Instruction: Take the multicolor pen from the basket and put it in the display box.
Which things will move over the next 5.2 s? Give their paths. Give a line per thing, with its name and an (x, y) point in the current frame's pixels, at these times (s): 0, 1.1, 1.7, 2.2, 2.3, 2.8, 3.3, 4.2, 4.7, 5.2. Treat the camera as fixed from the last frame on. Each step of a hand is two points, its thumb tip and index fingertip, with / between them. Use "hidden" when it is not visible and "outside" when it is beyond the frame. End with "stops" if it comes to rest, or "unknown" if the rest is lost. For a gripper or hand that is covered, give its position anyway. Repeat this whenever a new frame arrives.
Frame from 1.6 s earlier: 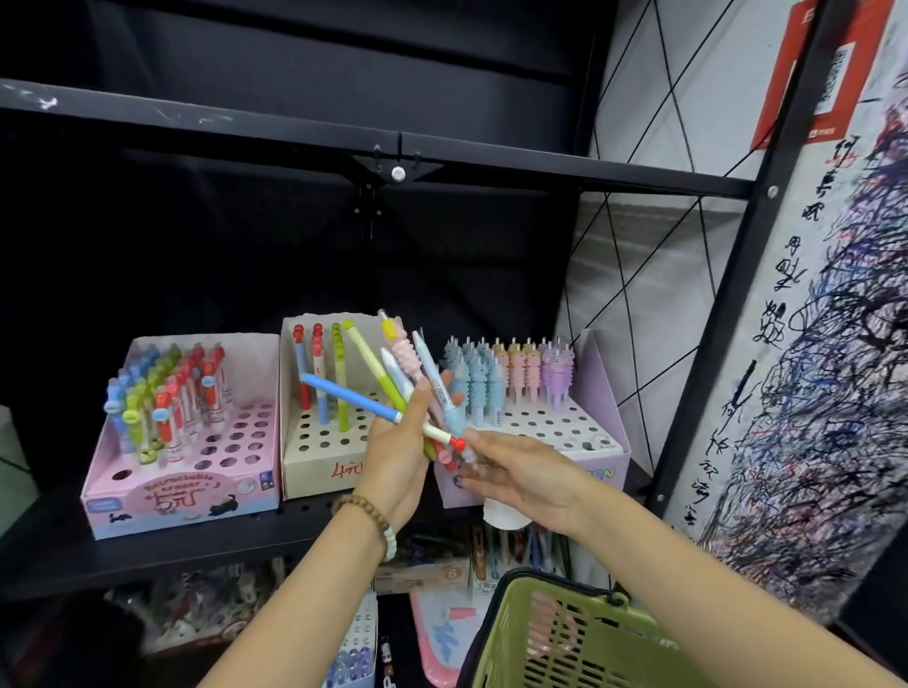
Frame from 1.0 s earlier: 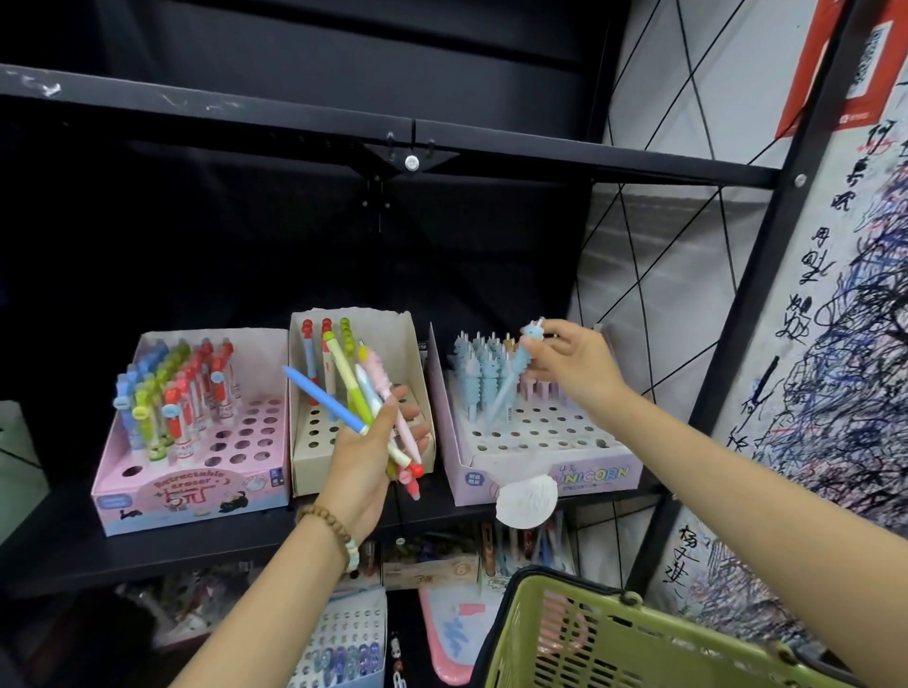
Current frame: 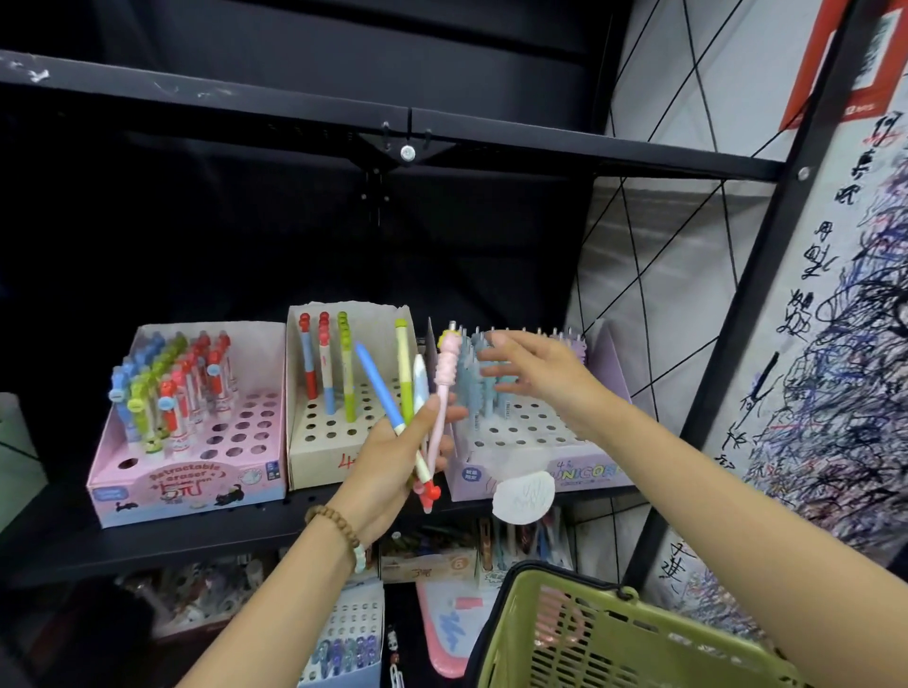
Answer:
bunch of assorted pens: (411, 411) (429, 384) (434, 384) (455, 392) (413, 391) (167, 397) (96, 420) (78, 410) (97, 409) hidden
pink unicorn pen: (441, 393) (532, 351) (519, 372) hidden hidden hidden hidden hidden hidden hidden
red and white eraser pen: (421, 411) (441, 397) (446, 389) (478, 402) (474, 366) (297, 390) (166, 457) (215, 387) stops
lime green pen: (406, 376) (439, 352) (443, 351) (473, 352) (428, 356) (111, 380) (32, 400) (23, 387) (38, 386) (292, 347)
blue and white pen with red top: (397, 421) (421, 392) (427, 392) (441, 397) (404, 401) (174, 425) (91, 447) (78, 441) (87, 445) (235, 429)
left hand: (440, 394)/(466, 407) (454, 372)/(468, 375) (461, 369)/(487, 389) (476, 376)/(497, 384) (436, 373)/(460, 377) (225, 378)/(251, 399) (141, 402)/(175, 402) (94, 406)/(135, 402) (109, 404)/(157, 397) (260, 394)/(289, 388)
right hand: (491, 337)/(481, 337) (534, 321)/(536, 306) (525, 367)/(523, 348) (478, 345)/(470, 362) (497, 318)/(482, 324) (357, 385)/(341, 382) (158, 381)/(147, 375) (209, 357)/(212, 348) (201, 344)/(193, 322) (344, 300)/(346, 269)

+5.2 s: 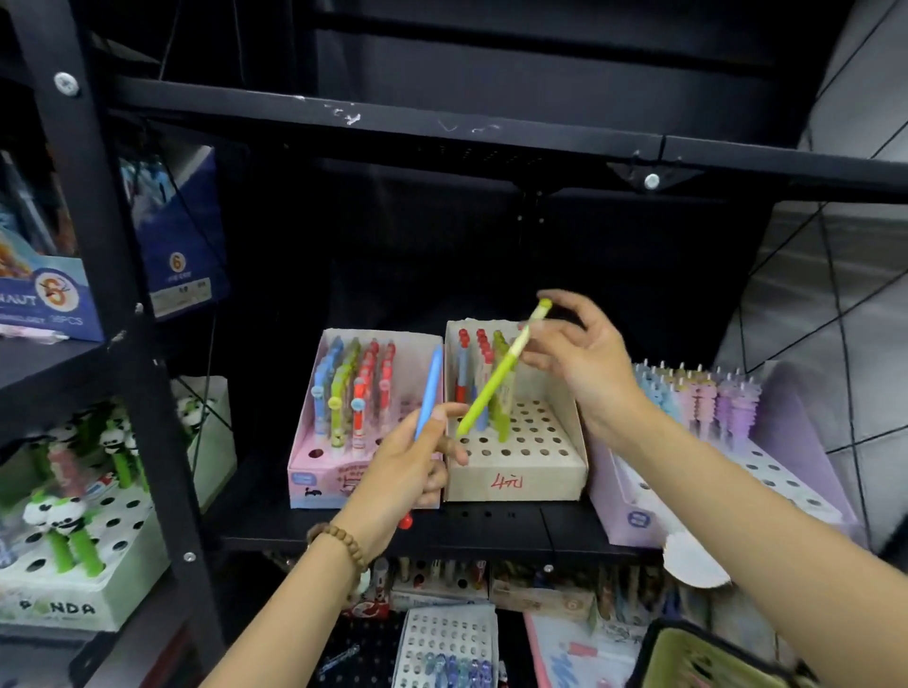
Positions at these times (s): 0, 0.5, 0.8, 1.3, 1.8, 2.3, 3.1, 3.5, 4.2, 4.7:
lime green pen: (504, 367) (544, 386) (530, 377) (541, 392) (532, 384) (514, 401) (509, 409) stops
blue and white pen with red top: (421, 437) (428, 438) (426, 441) (431, 444) (430, 447) (432, 447) (440, 389) (502, 337) (470, 368) (464, 382)
left hand: (446, 407)/(469, 404) (433, 417)/(453, 424) (429, 419)/(450, 422) (436, 423)/(456, 425) (435, 426)/(453, 428) (434, 427)/(453, 428) (442, 373)/(445, 357) (419, 371)/(429, 364) (457, 393)/(446, 367) (466, 360)/(465, 355)
right hand: (529, 322)/(536, 292) (559, 347)/(564, 319) (547, 337)/(548, 308) (558, 345)/(559, 319) (543, 345)/(544, 314) (512, 375)/(529, 345) (464, 411)/(450, 414) (531, 314)/(520, 305) (472, 332)/(473, 336) (473, 325)/(470, 331)

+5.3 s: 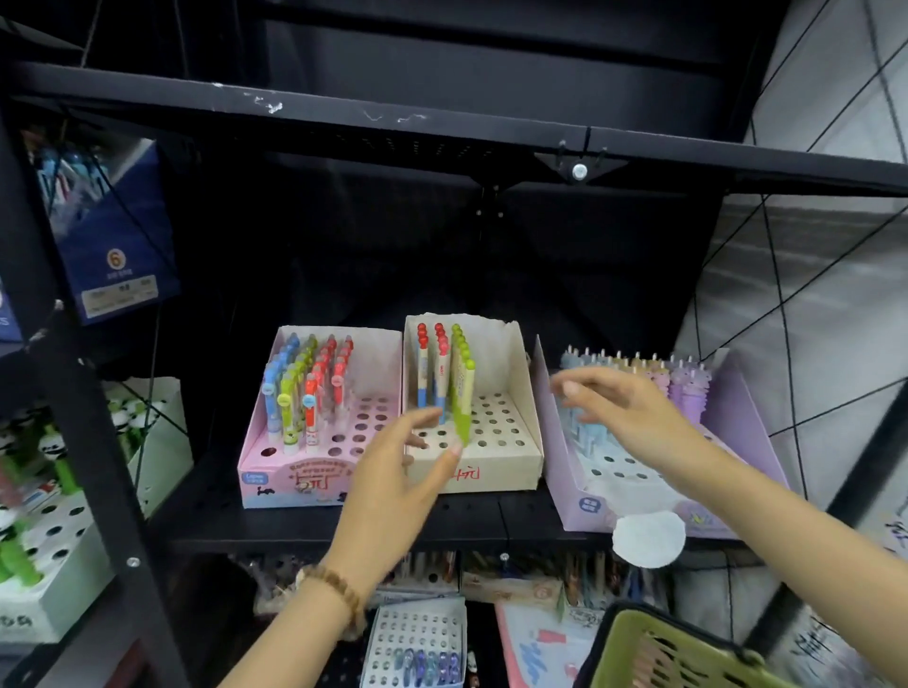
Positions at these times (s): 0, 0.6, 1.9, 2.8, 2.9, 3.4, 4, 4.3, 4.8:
blue and white pen with red top: (423, 380) (413, 349) (442, 393) hidden hidden hidden hidden hidden hidden
left hand: (466, 447)/(451, 405) (413, 316)/(412, 309) (450, 381)/(445, 379) outside/(617, 656) outside/(616, 657) outside/(617, 663) outside outside (718, 661)/(718, 673)
right hand: (561, 386)/(544, 382) (462, 441)/(462, 409) (472, 448)/(472, 410) outside outside outside outside outside outside

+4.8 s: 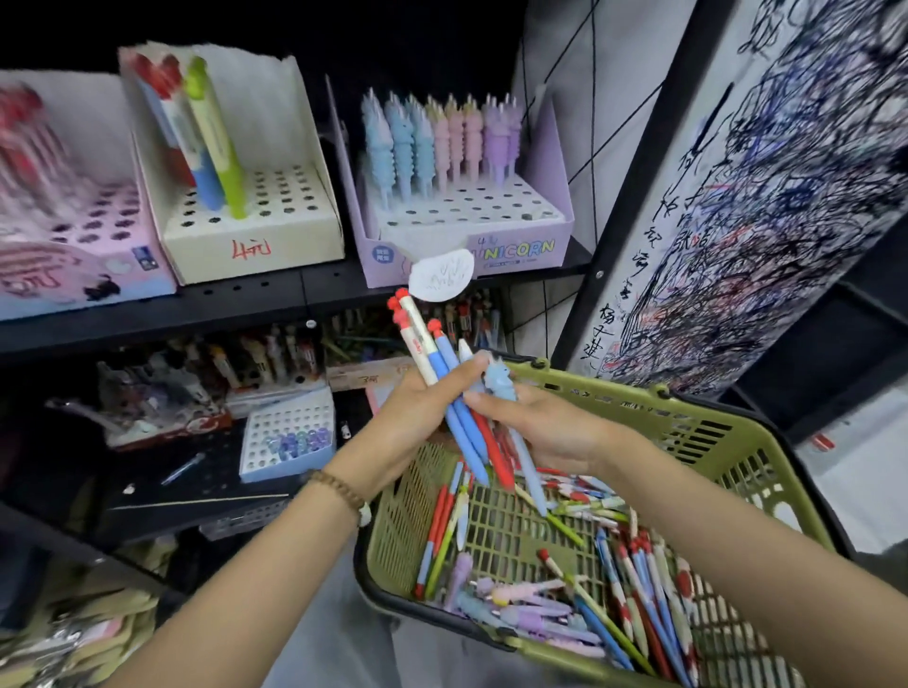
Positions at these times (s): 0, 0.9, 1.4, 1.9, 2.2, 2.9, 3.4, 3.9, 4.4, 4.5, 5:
bunch of red, blue and white pens: (461, 404) (257, 191) (263, 210) (253, 210) (203, 187) (12, 263) outside outside outside outside outside
light blue unicorn pen: (515, 430) (426, 127) (421, 128) (407, 168) stops
red and white eraser pen: hidden (300, 211) (306, 228) (291, 205) (228, 157) (56, 146) outside outside outside stops
blue and white pen with red top: hidden hidden hidden hidden (227, 206) (95, 284) outside outside outside outside (99, 201)
red and light blue pen: (472, 404) (280, 204) (286, 223) (278, 218) (217, 177) (6, 235) outside outside outside outside outside
left hand: (484, 356)/(493, 369) (280, 134)/(289, 151) (281, 159)/(289, 171) (267, 149)/(289, 159) (182, 92)/(210, 104) outside outside outside outside outside outside
right hand: (463, 393)/(441, 388) (428, 73)/(427, 79) (433, 76)/(433, 70) (398, 150)/(408, 140) (312, 142)/(294, 165) (114, 113)/(102, 131) outside outside outside outside (91, 209)/(51, 199)

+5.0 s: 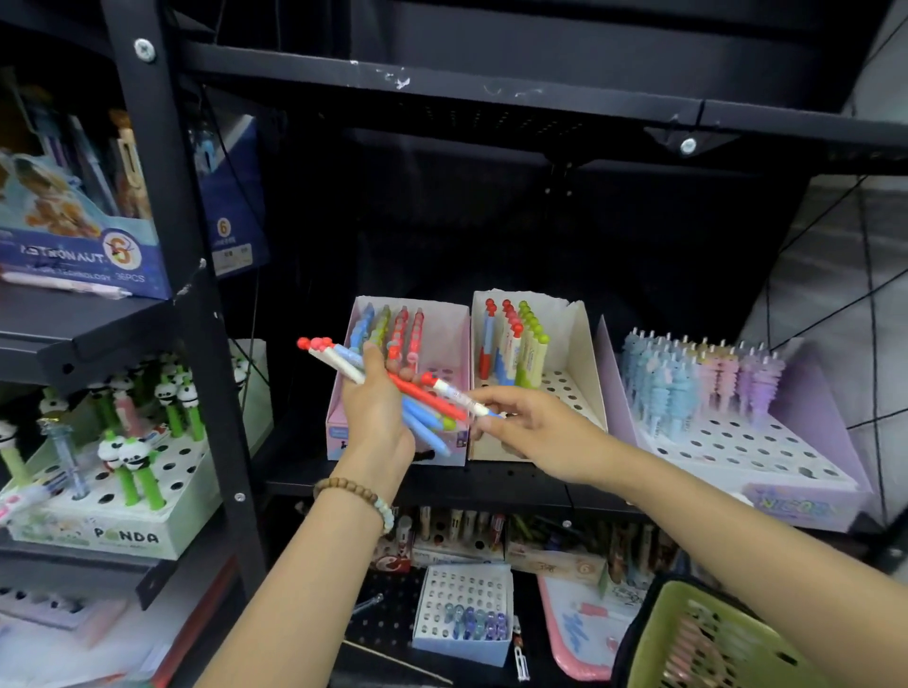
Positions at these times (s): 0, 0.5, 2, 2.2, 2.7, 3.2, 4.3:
bunch of red, blue and white pens: (386, 394) (394, 386) (420, 392) (420, 394) (433, 398) (477, 401) (311, 380)
blue and white pen with red top: (480, 409) (521, 307) (527, 346) (524, 352) (517, 373) hidden hidden
green and white eraser pen: (426, 409) (423, 414) (444, 418) (445, 421) (454, 424) (489, 409) (351, 391)
red and light blue pen: (394, 380) (402, 390) (430, 394) (429, 396) (440, 400) (481, 410) (323, 384)
blue and white pen with red top: hidden hidden hidden hidden hidden (461, 377) (306, 363)
left hand: (370, 342)/(394, 359) (395, 329)/(406, 349) (427, 330)/(429, 357) (426, 334)/(429, 359) (432, 331)/(448, 356) (491, 332)/(510, 339) (343, 318)/(365, 347)
right hand: (475, 415)/(450, 402) (534, 281)/(524, 278) (535, 300)/(531, 278) (527, 306)/(522, 286) (515, 345)/(510, 329) (499, 327)/(487, 328) (390, 309)/(372, 292)

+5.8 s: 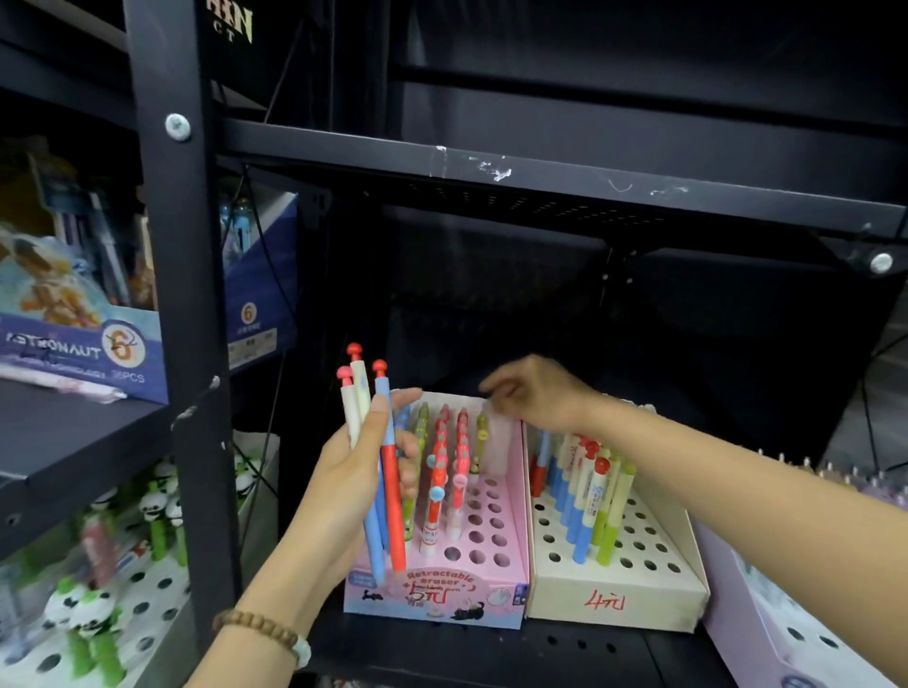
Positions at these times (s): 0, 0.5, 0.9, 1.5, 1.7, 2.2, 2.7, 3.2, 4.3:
bunch of red, blue and white pens: (373, 465) (481, 499) (508, 496) (496, 480) (488, 480) (480, 497) (492, 491) (528, 490) (529, 470)
red and light blue pen: (389, 465) (554, 421) (687, 414) (660, 358) (616, 379) (569, 439) (551, 461) (555, 470) (555, 470)
blue and white pen with red top: (369, 443) (489, 478) (513, 481) (500, 463) (493, 460) (483, 475) (498, 470) (611, 394) (608, 442)
left hand: (384, 393)/(423, 401) (509, 421)/(544, 446) (529, 424)/(559, 448) (508, 407)/(537, 430) (503, 403)/(531, 426) (494, 416)/(521, 442) (502, 418)/(525, 437) (555, 403)/(592, 421) (536, 394)/(567, 414)
right hand: (480, 400)/(476, 390) (586, 336)/(574, 341) (707, 358)/(717, 349) (680, 314)/(691, 303) (642, 321)/(652, 309) (568, 381)/(569, 375) (548, 427)/(549, 424) (660, 327)/(642, 329) (604, 407)/(602, 405)

